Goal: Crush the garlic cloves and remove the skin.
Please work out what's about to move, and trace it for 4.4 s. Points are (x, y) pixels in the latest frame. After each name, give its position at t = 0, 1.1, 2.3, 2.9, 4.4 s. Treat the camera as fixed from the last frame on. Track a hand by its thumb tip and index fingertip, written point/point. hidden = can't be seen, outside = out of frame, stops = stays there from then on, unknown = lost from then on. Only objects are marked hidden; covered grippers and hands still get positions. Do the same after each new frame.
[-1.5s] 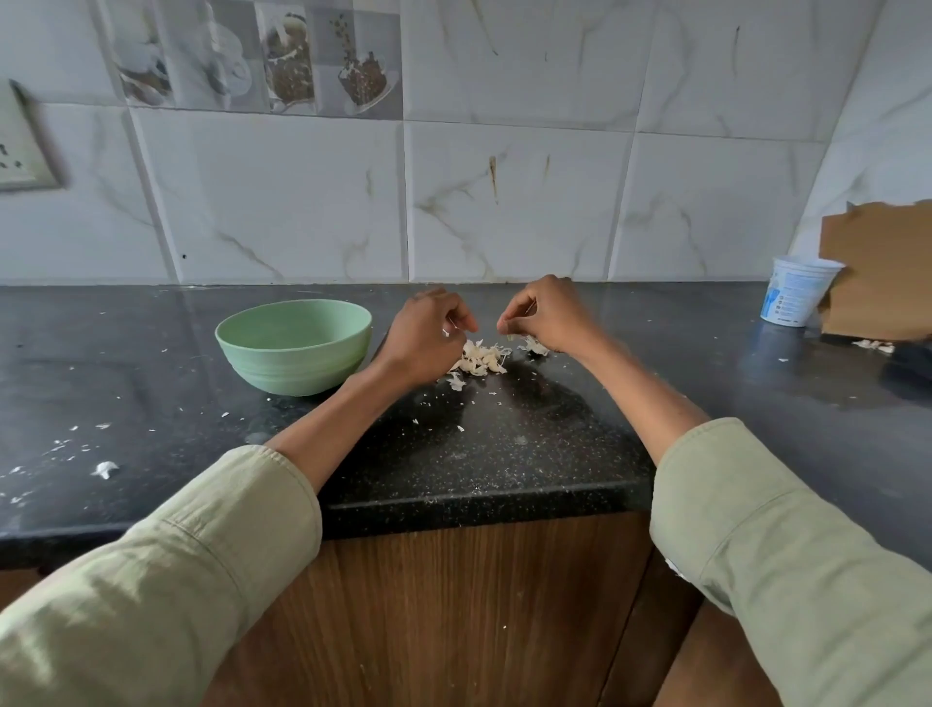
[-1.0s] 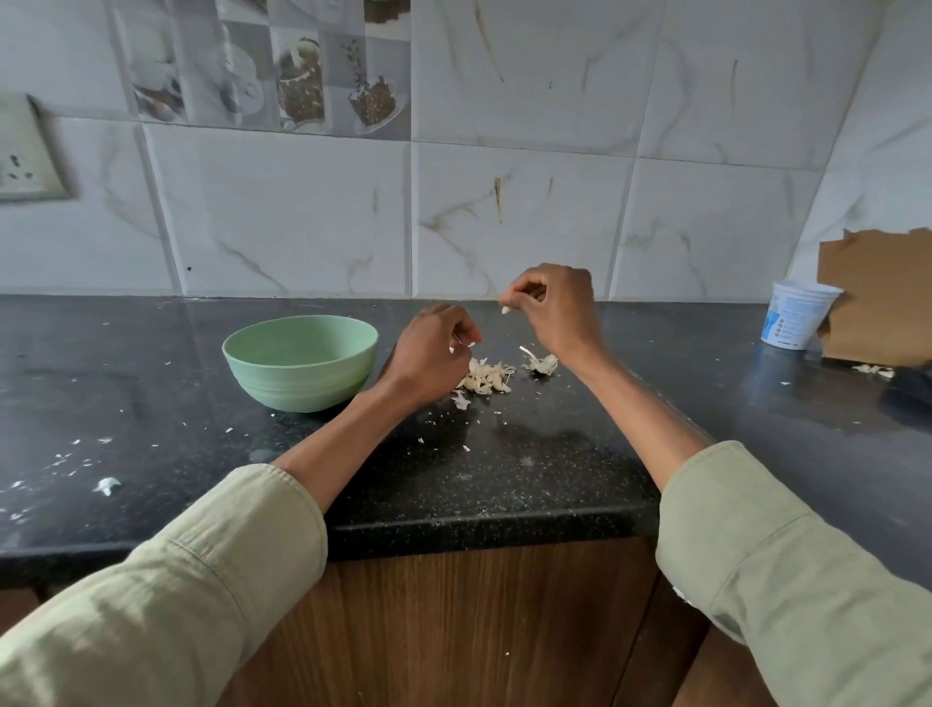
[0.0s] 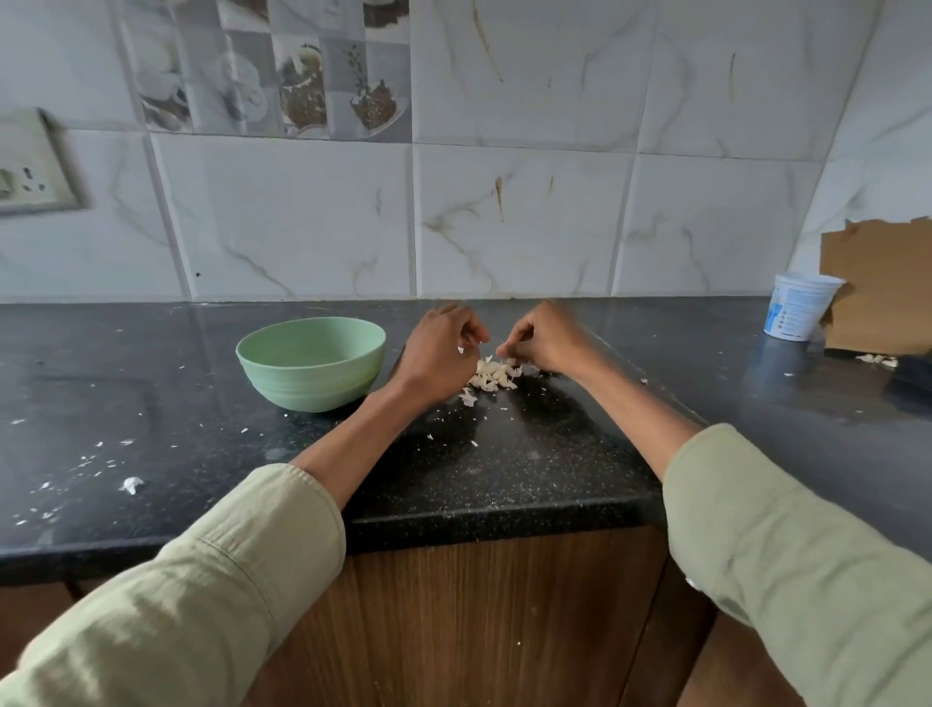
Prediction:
left hand: (461, 348)/(483, 344) (463, 327)/(473, 315) (483, 318)/(471, 319) (485, 319)/(474, 322) (470, 308)/(475, 317)
right hand: (500, 358)/(510, 359) (489, 322)/(487, 311) (483, 312)/(487, 305) (486, 314)/(490, 312) (475, 314)/(488, 306)

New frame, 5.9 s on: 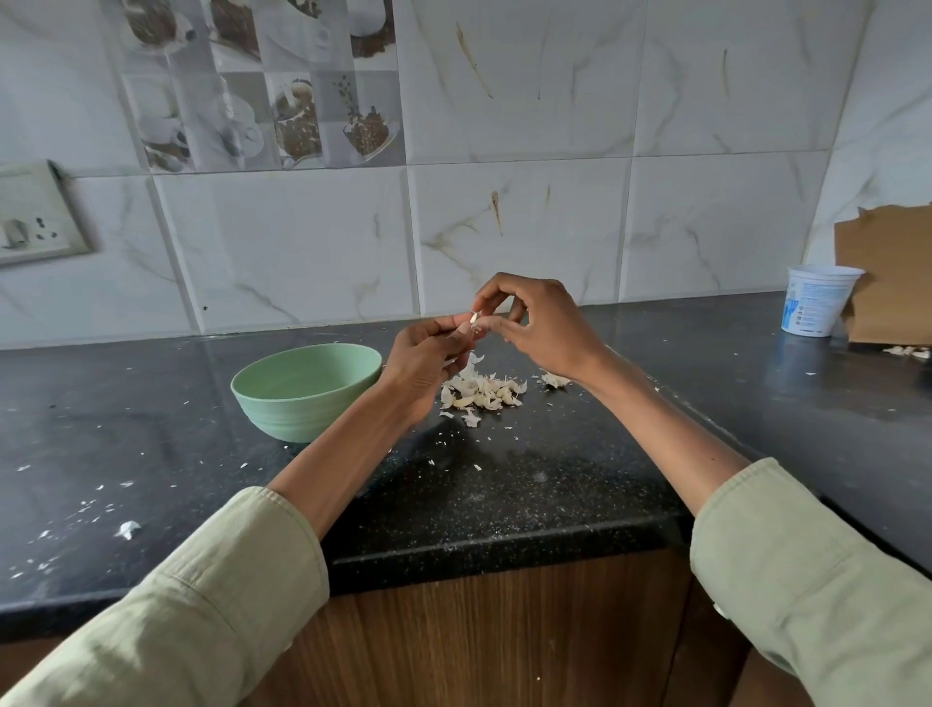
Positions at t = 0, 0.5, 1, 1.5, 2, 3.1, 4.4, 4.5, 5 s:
right hand: (478, 324)/(480, 310) (483, 323)/(492, 314) (486, 331)/(490, 325) (487, 336)/(488, 328) (494, 330)/(489, 327) (500, 322)/(490, 319) (475, 315)/(487, 315) (476, 316)/(488, 321) (480, 308)/(489, 323)

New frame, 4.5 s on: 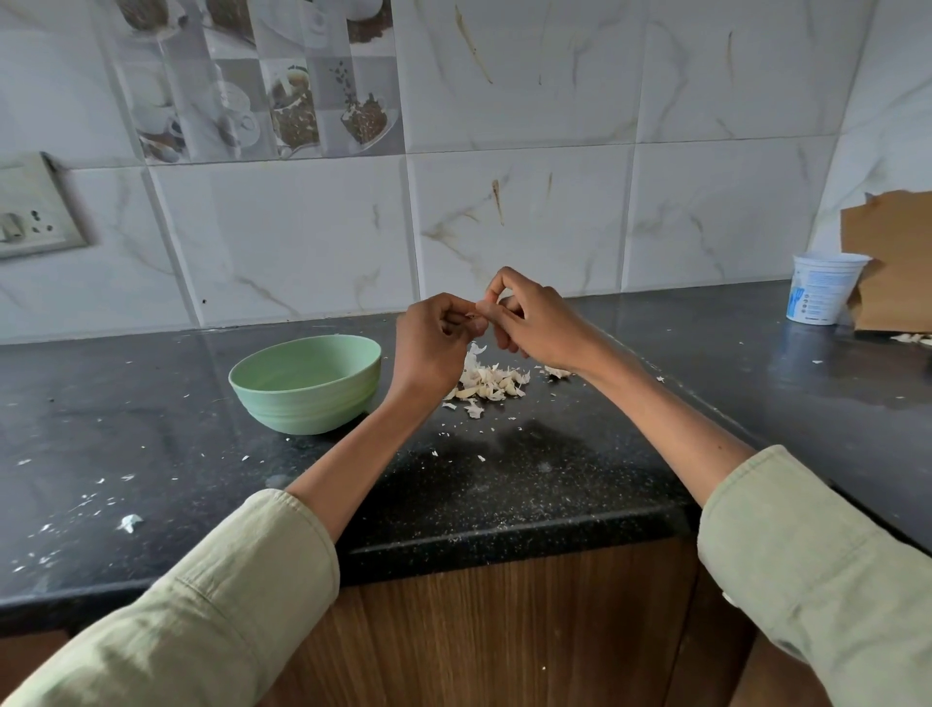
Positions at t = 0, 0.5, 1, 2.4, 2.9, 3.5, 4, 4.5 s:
left hand: (478, 322)/(477, 318) (483, 317)/(479, 331) (462, 335)/(472, 338) (485, 308)/(482, 333) (472, 307)/(474, 332) (466, 311)/(478, 323) (465, 331)/(482, 337) (488, 301)/(477, 296)

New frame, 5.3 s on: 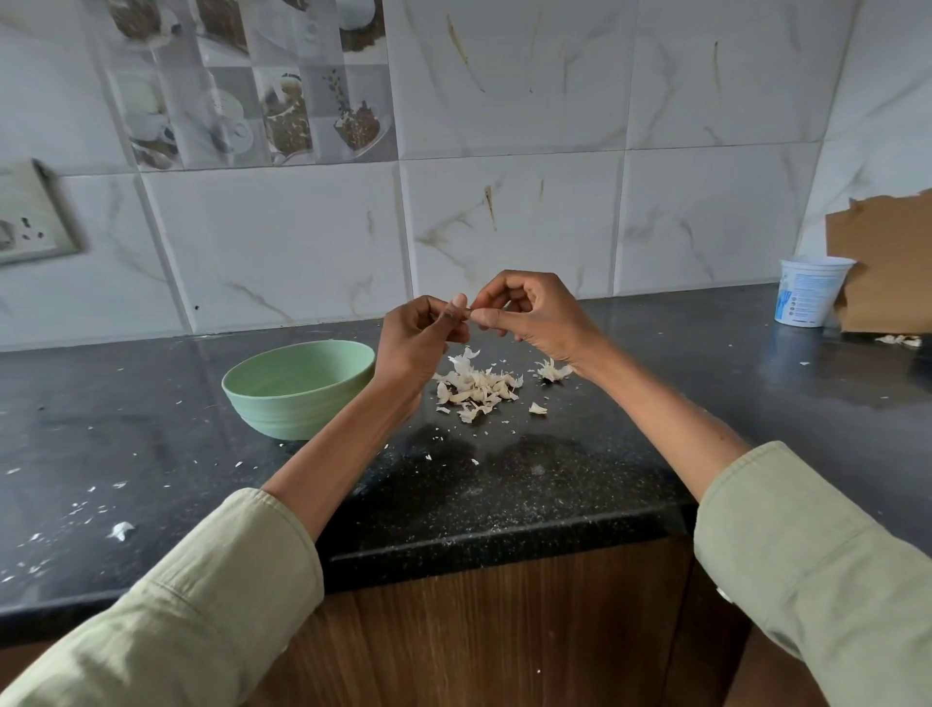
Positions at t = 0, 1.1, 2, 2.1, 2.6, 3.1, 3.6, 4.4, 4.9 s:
small garlic clove: (466, 311) (387, 305) hidden hidden hidden hidden hidden hidden hidden
left hand: (461, 297)/(461, 323) (384, 312)/(391, 308) (447, 337)/(475, 337) (459, 341)/(487, 342) (502, 356)/(490, 344) (502, 346)/(493, 344) (504, 329)/(496, 324) (474, 342)/(493, 337) (471, 334)/(491, 335)
right hand: (477, 319)/(482, 310) (477, 357)/(492, 369) (507, 383)/(509, 376) (503, 383)/(504, 377) (505, 342)/(512, 347) (517, 361)/(515, 359) (506, 316)/(497, 336) (503, 375)/(507, 367) (507, 376)/(511, 371)

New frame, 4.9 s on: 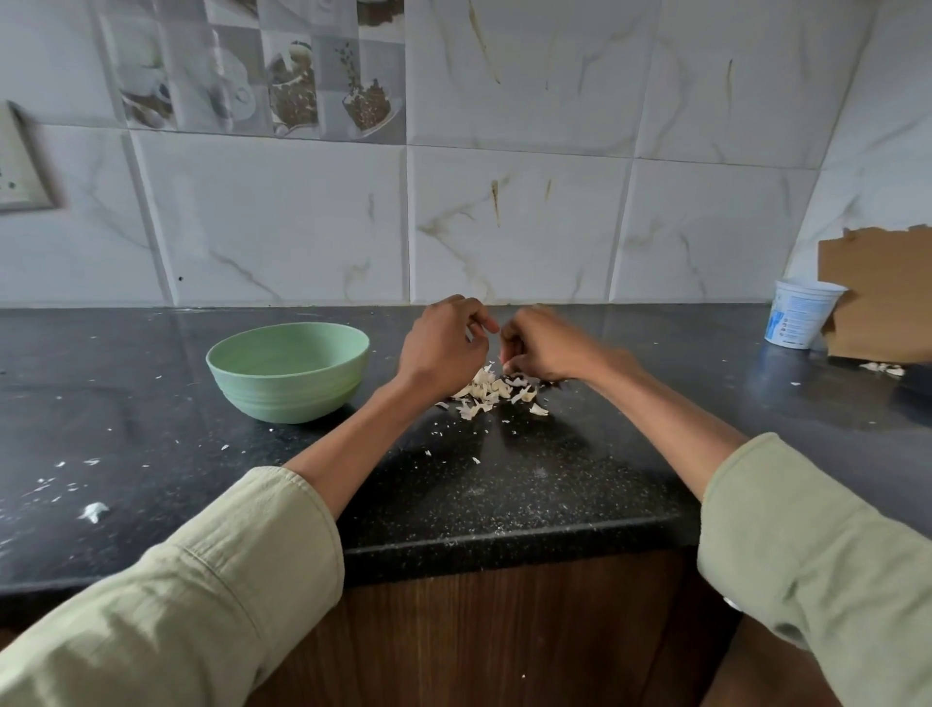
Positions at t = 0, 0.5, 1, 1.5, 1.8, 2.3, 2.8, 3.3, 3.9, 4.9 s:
small garlic clove: hidden (488, 313) (487, 293) (488, 300) (489, 304) (475, 297) (487, 300) (487, 308) (491, 310) (487, 300)
left hand: (475, 330)/(495, 332) (490, 312)/(484, 307) (488, 301)/(484, 299) (483, 305)/(483, 303) (484, 308)/(484, 305) (474, 306)/(478, 297) (479, 311)/(483, 308) (483, 313)/(487, 312) (484, 309)/(489, 312) (480, 301)/(479, 307)
right hand: (505, 375)/(510, 370) (497, 321)/(495, 314) (495, 300)/(500, 298) (493, 303)/(501, 298) (493, 308)/(499, 304) (499, 303)/(504, 311) (490, 308)/(499, 296) (491, 313)/(499, 303) (494, 316)/(498, 311) (488, 307)/(498, 296)

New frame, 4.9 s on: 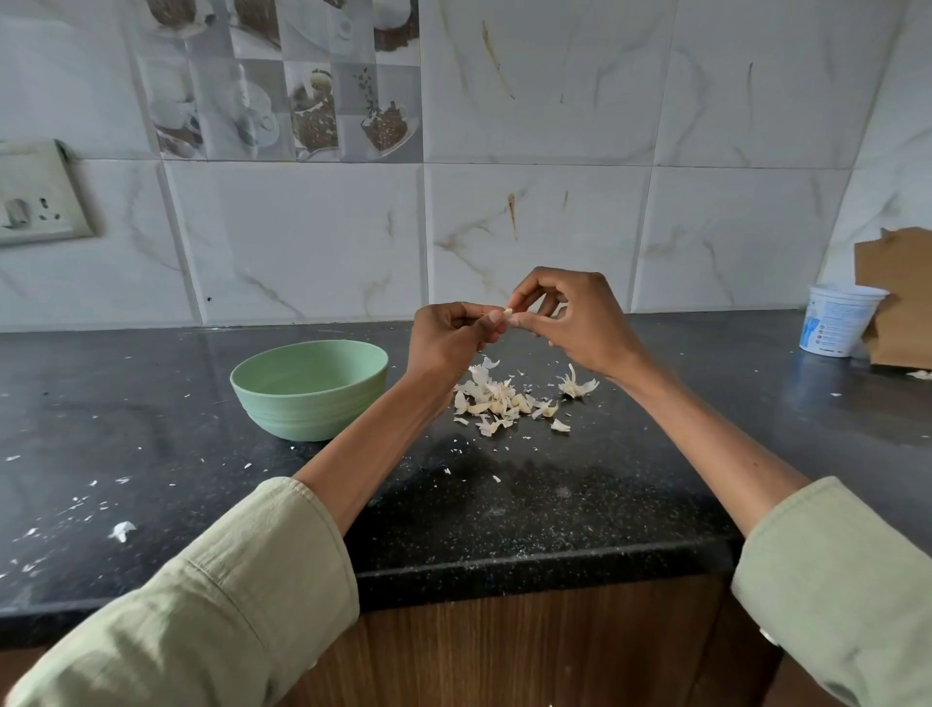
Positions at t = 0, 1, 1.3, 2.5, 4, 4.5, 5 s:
right hand: (506, 321)/(516, 309) (503, 333)/(513, 326) (516, 321)/(525, 320) (508, 321)/(515, 315) (499, 324)/(523, 294) (502, 315)/(510, 299) (510, 298)/(505, 320)

